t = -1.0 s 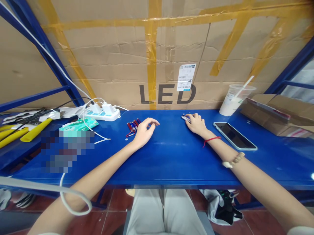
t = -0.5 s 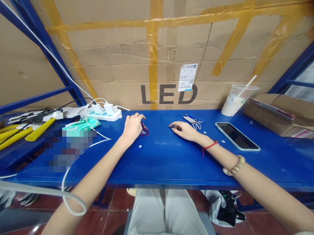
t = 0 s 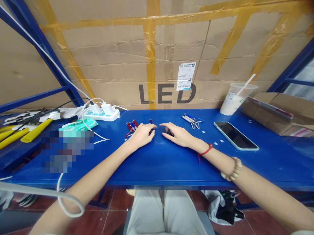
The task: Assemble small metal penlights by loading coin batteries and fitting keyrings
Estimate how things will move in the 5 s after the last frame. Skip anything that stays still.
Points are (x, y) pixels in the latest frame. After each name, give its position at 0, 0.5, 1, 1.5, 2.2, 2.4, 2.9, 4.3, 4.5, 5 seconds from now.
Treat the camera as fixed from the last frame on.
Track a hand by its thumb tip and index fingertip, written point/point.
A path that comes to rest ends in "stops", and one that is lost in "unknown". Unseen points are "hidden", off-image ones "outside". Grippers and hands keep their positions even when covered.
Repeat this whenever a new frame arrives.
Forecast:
red metal penlight: hidden hidden hidden hidden hidden hidden hidden (145, 121) (149, 120) (140, 114)
purple metal penlight: (151, 123) (160, 135) (154, 129) (152, 127) (149, 127) stops
end cap with red carabiner keyring: hidden (163, 138) (166, 135) (167, 133) (166, 130) hidden hidden (172, 131) (172, 131) (168, 133)
left hand: (154, 130)/(158, 128) (159, 131)/(161, 128) (159, 130)/(157, 130) (152, 129)/(153, 128) (149, 126)/(151, 123) (149, 127)/(149, 122) (128, 118)/(130, 117) (147, 122)/(149, 119) (152, 125)/(152, 120) (146, 115)/(142, 113)
right hand: (164, 134)/(159, 126) (163, 135)/(159, 132) (166, 134)/(161, 130) (169, 129)/(166, 126) (168, 130)/(169, 130) (171, 123)/(172, 123) (168, 125)/(171, 124) (168, 132)/(164, 130) (169, 132)/(164, 130) (164, 134)/(161, 129)

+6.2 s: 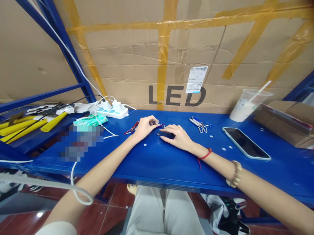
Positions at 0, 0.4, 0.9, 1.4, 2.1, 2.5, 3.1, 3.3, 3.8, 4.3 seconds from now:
red metal penlight: (153, 122) (151, 119) (146, 113) (151, 118) (159, 125) (150, 113) (145, 111) (150, 115) (161, 125) (160, 121)
left hand: (160, 124)/(159, 123) (158, 120)/(158, 118) (151, 112)/(152, 111) (158, 120)/(160, 121) (165, 127)/(166, 126) (157, 117)/(158, 117) (151, 111)/(151, 112) (155, 116)/(156, 116) (167, 126)/(168, 129) (163, 122)/(164, 123)
right hand: (161, 137)/(159, 133) (158, 141)/(156, 135) (157, 132)/(156, 129) (162, 125)/(160, 125) (166, 126)/(163, 127) (167, 123)/(163, 119) (153, 127)/(155, 127) (159, 125)/(159, 126) (167, 124)/(165, 125) (168, 119)/(164, 121)

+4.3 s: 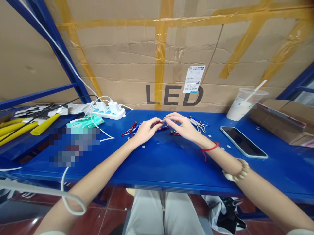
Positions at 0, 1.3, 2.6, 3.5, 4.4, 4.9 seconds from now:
red metal penlight: (158, 122) (149, 117) (105, 99) (133, 106) (159, 129) (155, 125)
left hand: (161, 123)/(162, 124) (153, 118)/(152, 114) (110, 96)/(106, 93) (139, 105)/(140, 103) (166, 131)/(167, 129) (163, 125)/(165, 124)
right hand: (166, 119)/(162, 122) (149, 128)/(149, 125) (156, 115)/(152, 114) (140, 111)/(142, 108) (169, 129)/(165, 130) (174, 131)/(173, 127)

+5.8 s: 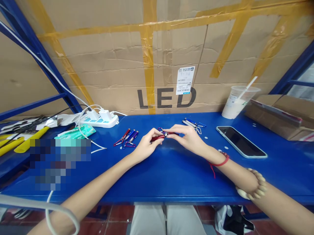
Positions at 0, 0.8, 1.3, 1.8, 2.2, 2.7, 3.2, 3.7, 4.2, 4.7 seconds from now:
red metal penlight: (158, 137) (159, 143) (159, 138) (157, 138) (158, 141) (159, 144) (159, 140) (162, 147) (162, 150) (160, 140)
end cap with red carabiner keyring: (168, 134) (167, 141) (172, 141) (172, 136) (168, 140) (171, 148) (170, 146) (169, 152) (169, 156) (170, 147)
left hand: (163, 138)/(161, 137) (162, 144)/(163, 146) (163, 140)/(167, 134) (162, 139)/(162, 138) (164, 142)/(160, 142) (163, 146)/(162, 148) (164, 141)/(162, 142) (163, 147)/(162, 151) (163, 148)/(163, 154) (165, 142)/(165, 140)
right hand: (167, 135)/(162, 133) (166, 141)/(163, 142) (165, 134)/(166, 144) (166, 138)/(164, 135) (166, 140)/(165, 139) (164, 143)/(170, 148) (165, 138)/(167, 143) (165, 151)/(170, 150) (163, 149)/(169, 153) (167, 134)/(166, 145)

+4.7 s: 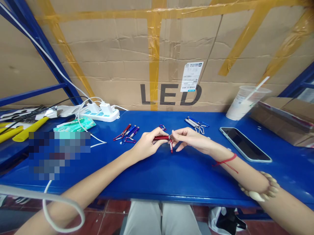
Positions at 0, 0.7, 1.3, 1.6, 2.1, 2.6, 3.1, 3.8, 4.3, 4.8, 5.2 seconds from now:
red metal penlight: (161, 138) (168, 135) (166, 138) (167, 138) (168, 139) (166, 139) (166, 141) (165, 141) (165, 142) (165, 140) (171, 132)
left hand: (167, 140)/(167, 138) (166, 132)/(161, 135) (156, 123)/(159, 125) (153, 122)/(160, 124) (155, 123)/(162, 126) (155, 123)/(162, 126) (155, 124)/(162, 127) (156, 125)/(163, 128) (156, 125)/(163, 128) (157, 125)/(164, 129) (157, 127)/(160, 128)
right hand: (170, 131)/(167, 142) (169, 131)/(162, 131) (164, 138)/(160, 136) (164, 139)/(161, 137) (163, 141)/(162, 140) (164, 140)/(160, 138) (163, 142)/(159, 140) (162, 142)/(159, 140) (164, 138)/(160, 140) (164, 140)/(159, 138) (173, 131)/(167, 131)

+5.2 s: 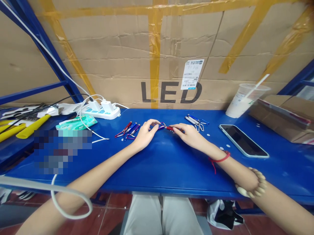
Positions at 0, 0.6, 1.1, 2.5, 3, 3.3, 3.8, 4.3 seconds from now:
red metal penlight: (171, 129) (192, 120) stops
purple metal penlight: (160, 127) (159, 129) (168, 130) (168, 132) (168, 133) (168, 132) stops
left hand: (158, 124)/(161, 124) (156, 131)/(157, 129) (163, 127)/(164, 131) (155, 120)/(159, 124) stops
right hand: (173, 128)/(168, 128) (189, 121)/(188, 120) (166, 133)/(162, 128) (166, 132)/(163, 134) (164, 135)/(163, 136) (167, 130)/(163, 133) (165, 133)/(163, 134) (165, 132)/(162, 133)

